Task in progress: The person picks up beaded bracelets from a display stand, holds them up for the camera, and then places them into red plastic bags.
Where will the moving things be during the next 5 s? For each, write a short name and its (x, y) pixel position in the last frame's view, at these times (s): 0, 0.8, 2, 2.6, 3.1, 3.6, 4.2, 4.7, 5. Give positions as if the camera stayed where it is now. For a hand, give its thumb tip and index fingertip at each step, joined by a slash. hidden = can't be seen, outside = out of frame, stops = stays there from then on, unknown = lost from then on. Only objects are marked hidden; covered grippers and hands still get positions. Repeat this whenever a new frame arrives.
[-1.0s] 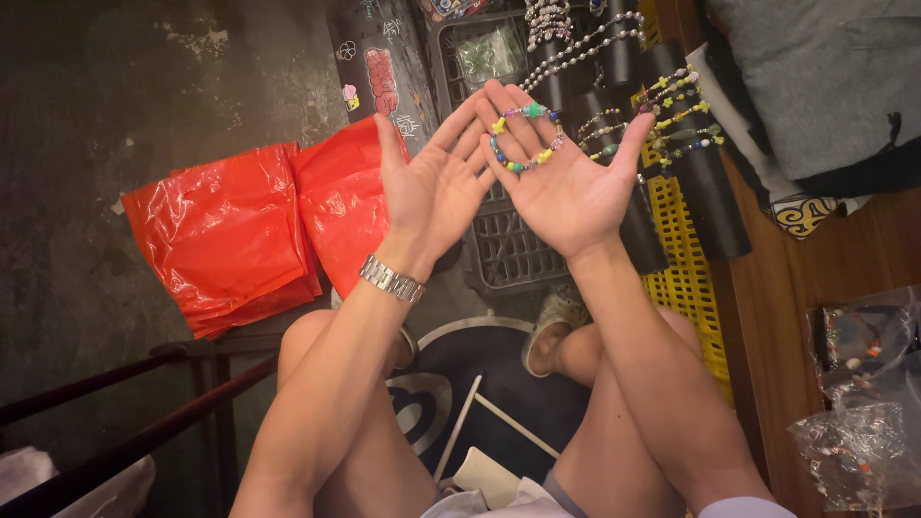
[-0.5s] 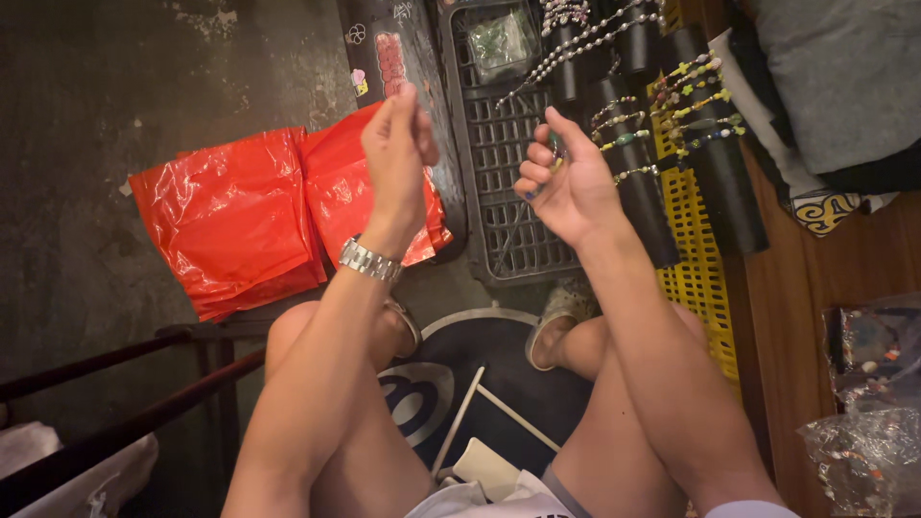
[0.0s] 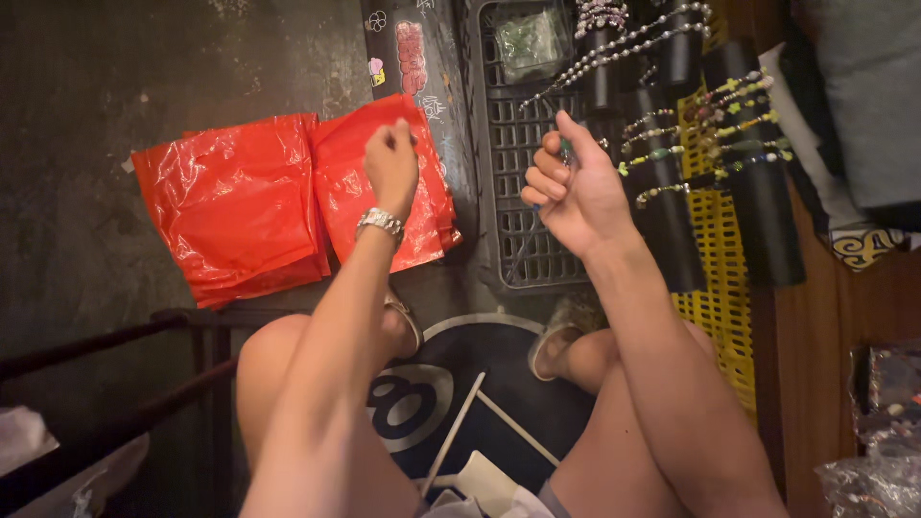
colorful beaded bracelet: (560, 164) (539, 141) (538, 137) (502, 153) (490, 163) hidden hidden hidden hidden
red plastic bag: (363, 184) (367, 196) (347, 178) (434, 213) (416, 174) (436, 208) (349, 225) (377, 214) (325, 278)
left hand: (404, 122)/(413, 145) (424, 205)/(398, 200) (358, 120)/(391, 144) (445, 142)/(444, 149) (448, 154)/(449, 152) (484, 187)/(491, 194) (395, 128)/(421, 143) (369, 103)/(391, 133) (383, 142)/(372, 177)
right hand: (561, 114)/(554, 147) (535, 98)/(525, 129) (581, 98)/(528, 73) (513, 120)/(473, 103) (511, 113)/(469, 133) (496, 142)/(462, 148) (507, 104)/(457, 108) (521, 167)/(540, 85) (475, 202)/(479, 105)

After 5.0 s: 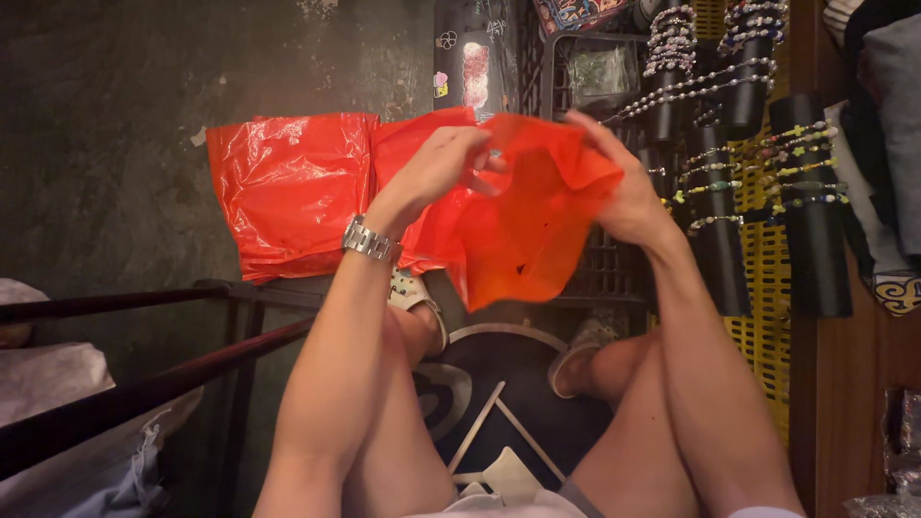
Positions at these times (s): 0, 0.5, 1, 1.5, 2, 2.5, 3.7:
red plastic bag: (530, 209) (532, 173) (554, 119) (482, 86) (349, 115) (286, 174) (293, 195)
left hand: (486, 135)/(473, 164) (393, 63)/(454, 92) (464, 121)/(461, 108) (390, 66)/(388, 53) (269, 86)/(270, 80) (216, 162)/(206, 159) (566, 118)/(555, 107)
right hand: (552, 202)/(569, 116) (598, 142)/(600, 127) (648, 103)/(647, 104) (536, 178)/(539, 157) (431, 176)/(441, 168) (347, 218)/(354, 215) (592, 121)/(585, 116)

